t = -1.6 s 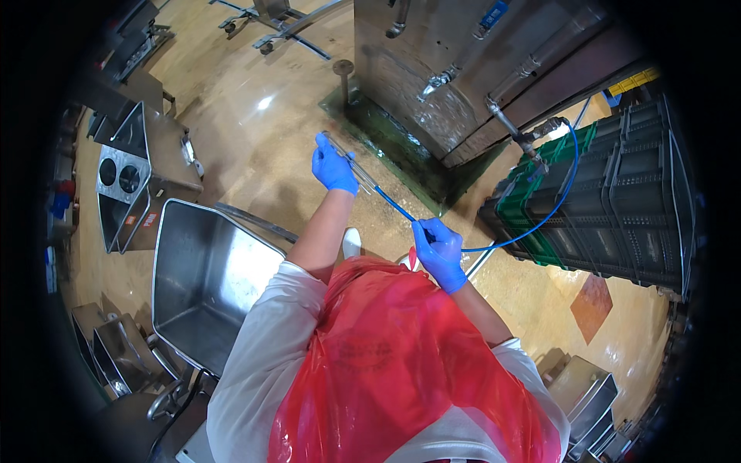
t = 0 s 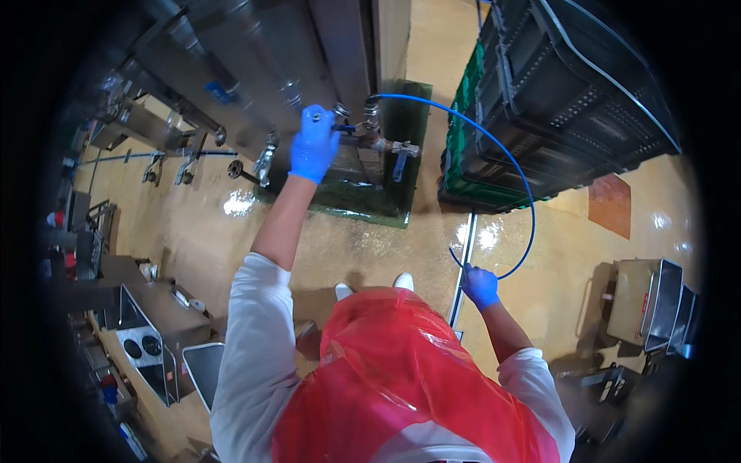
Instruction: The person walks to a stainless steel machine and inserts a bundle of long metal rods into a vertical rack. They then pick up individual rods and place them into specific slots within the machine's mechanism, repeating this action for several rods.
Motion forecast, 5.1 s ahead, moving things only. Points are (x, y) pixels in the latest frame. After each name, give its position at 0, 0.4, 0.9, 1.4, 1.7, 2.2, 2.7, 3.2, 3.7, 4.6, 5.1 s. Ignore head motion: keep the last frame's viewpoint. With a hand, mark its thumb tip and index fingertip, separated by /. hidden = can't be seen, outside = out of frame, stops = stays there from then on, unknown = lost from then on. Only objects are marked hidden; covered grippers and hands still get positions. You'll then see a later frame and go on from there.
metal multi-needle head: (316, 117) (336, 223) (269, 234) (260, 232) (264, 221) (236, 224) (242, 224) (246, 225) (243, 225) (246, 233) (237, 231)
thin blue hose: (519, 169) (436, 161) stops
left hand: (336, 132)/(331, 124) (344, 236)/(337, 220) (276, 237)/(276, 215) (259, 235)/(269, 216) (264, 224)/(263, 221) (241, 233)/(238, 224) (243, 237)/(241, 225) (245, 238)/(242, 225) (245, 238)/(242, 224) (246, 241)/(244, 230) (241, 242)/(239, 233)
right hand: (467, 275)/(469, 273) (327, 223)/(325, 215) (273, 230)/(273, 201) (271, 213)/(273, 208) (273, 212)/(271, 202) (239, 230)/(234, 211) (245, 232)/(242, 211) (249, 234)/(248, 212) (247, 235)/(242, 210) (249, 238)/(244, 200) (242, 230)/(239, 200)

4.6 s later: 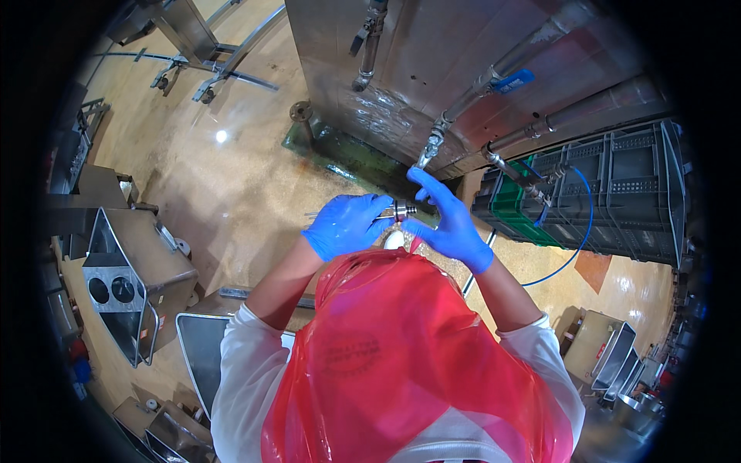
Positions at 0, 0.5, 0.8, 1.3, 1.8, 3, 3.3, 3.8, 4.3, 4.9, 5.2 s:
metal multi-needle head: (391, 213) (389, 209) (393, 220) (389, 220) (388, 223) (339, 208) (327, 205) (431, 201) (405, 167) (402, 177) (400, 181)
left hand: (390, 223)/(388, 207) (387, 224)/(383, 209) (394, 235)/(386, 221) (392, 233)/(386, 216) (396, 242)/(393, 230) (408, 204)/(404, 204) (400, 191)/(395, 190) (421, 214)/(426, 199) (417, 146)/(429, 141) (427, 156)/(421, 148) (446, 156)/(425, 144)
right hand: (408, 225)/(413, 177) (408, 215)/(413, 176) (406, 235)/(408, 182) (408, 228)/(409, 182) (402, 240)/(403, 208) (407, 191)/(428, 187) (403, 178)/(414, 185) (422, 200)/(427, 186) (390, 171)/(394, 164) (397, 158)/(396, 161) (398, 158)/(397, 160)

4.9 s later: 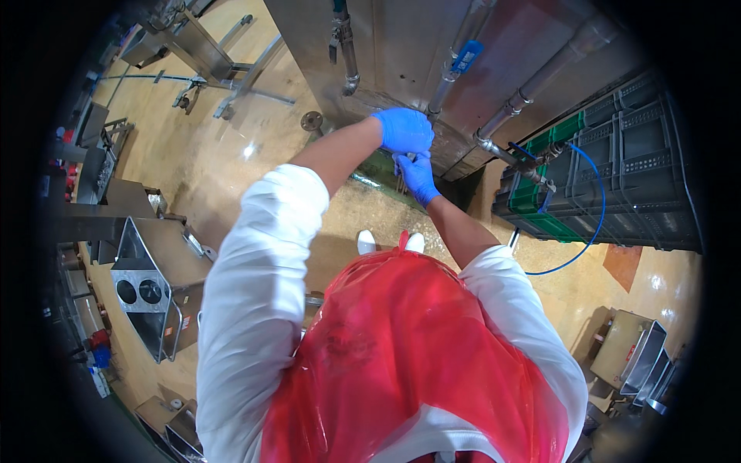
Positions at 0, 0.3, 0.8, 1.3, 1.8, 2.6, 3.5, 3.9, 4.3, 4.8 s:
metal multi-needle head: (402, 174) (401, 177) (449, 210) (479, 233) (357, 169) (217, 124) (184, 97) (175, 89) hidden hidden
bundle of metal needle heads: hidden hidden hidden (99, 174) (99, 174) (99, 174) (109, 191) (85, 153) (91, 105) (100, 90)
left hand: (419, 149)/(414, 142) (435, 147)/(416, 138) (430, 151)/(412, 149) (376, 160)/(373, 135) (248, 236)/(254, 244) (137, 184)/(139, 199) (113, 193)/(114, 198) (88, 157)/(90, 159) (93, 114)/(97, 107) (99, 99)/(106, 93)
right hand: (394, 156)/(395, 159) (397, 155)/(397, 158) (396, 158)/(394, 155) (447, 240)/(450, 227) (367, 178)/(371, 175) (223, 124)/(223, 120) (222, 106)/(229, 106) (176, 86)/(178, 85) (180, 84)/(185, 84) (164, 82)/(168, 82)

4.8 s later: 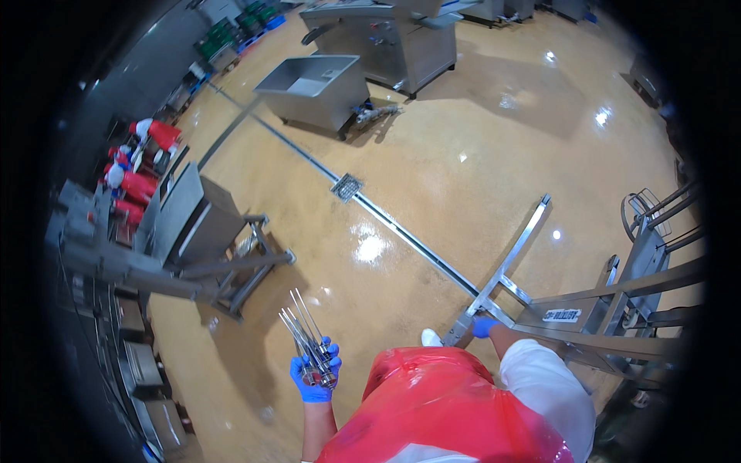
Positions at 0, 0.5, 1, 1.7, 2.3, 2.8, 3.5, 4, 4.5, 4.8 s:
metal multi-needle head: hidden hidden hidden (539, 160) (553, 103) (550, 28) outside outside outside outside
bundle of metal needle heads: (309, 345) (361, 171) (402, 99) (477, 50) (511, 14) outside outside outside outside outside
left hand: (298, 357)/(322, 339) (350, 178)/(378, 179) (390, 101)/(407, 107) (471, 50)/(482, 56) (507, 13)/(514, 18) outside/(529, 2) outside outside outside outside
right hand: (473, 332)/(475, 327) (479, 268)/(480, 265) (494, 231)/(495, 237) (541, 159)/(542, 162) (556, 103)/(557, 106) (552, 30)/(551, 32) outside outside outside outside

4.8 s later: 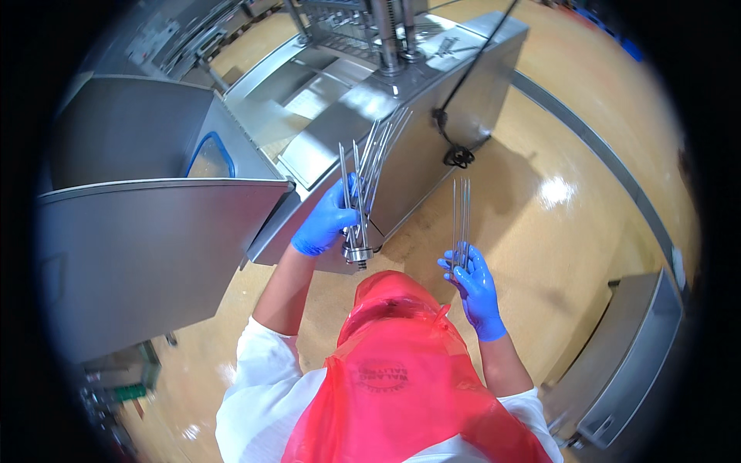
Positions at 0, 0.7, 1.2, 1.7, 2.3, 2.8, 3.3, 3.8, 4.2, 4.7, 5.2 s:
metal multi-needle head: (461, 229) (425, 94) (407, 76) (378, 51) (394, 73) (389, 84) (402, 85) (399, 87) (396, 88) stops
bundle of metal needle heads: (362, 194) (356, 123) (352, 121) (365, 128) (352, 120) stops
left hand: (365, 216)/(371, 189) (347, 132)/(343, 117) (340, 129)/(338, 112) (354, 136)/(357, 115) (322, 121)/(317, 106) (317, 139)/(308, 128) (325, 146)/(312, 137) (327, 151)/(314, 141) (322, 151)/(312, 141) (319, 152)/(311, 143) (316, 151)/(310, 143)
right hand: (457, 268)/(460, 245) (444, 118)/(441, 106) (432, 86)/(427, 78) (397, 59)/(395, 54) (415, 80)/(410, 70) (410, 85)/(402, 70) (416, 79)/(412, 66) (419, 77)/(415, 67) (414, 78)/(411, 67) stops

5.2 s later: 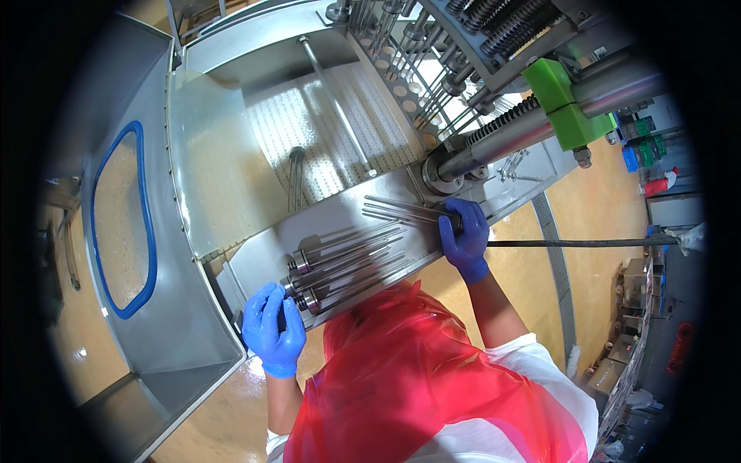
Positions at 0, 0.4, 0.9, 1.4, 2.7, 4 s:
metal multi-needle head: (410, 213) (409, 212) (410, 211) (405, 217) (406, 227) (404, 227)
metal multi-needle head: (295, 177) (295, 177) (295, 177) (295, 177) (270, 164) (406, 73)
left hand: (285, 299)/(280, 288) (284, 299)/(279, 289) (285, 299)/(280, 288) (287, 299)/(281, 290) (241, 164)/(260, 142) (423, 85)/(413, 80)
right hand: (443, 218)/(450, 202) (443, 219)/(449, 203) (443, 219)/(450, 202) (378, 231)/(371, 221) (428, 224)/(438, 200) (430, 227)/(442, 212)

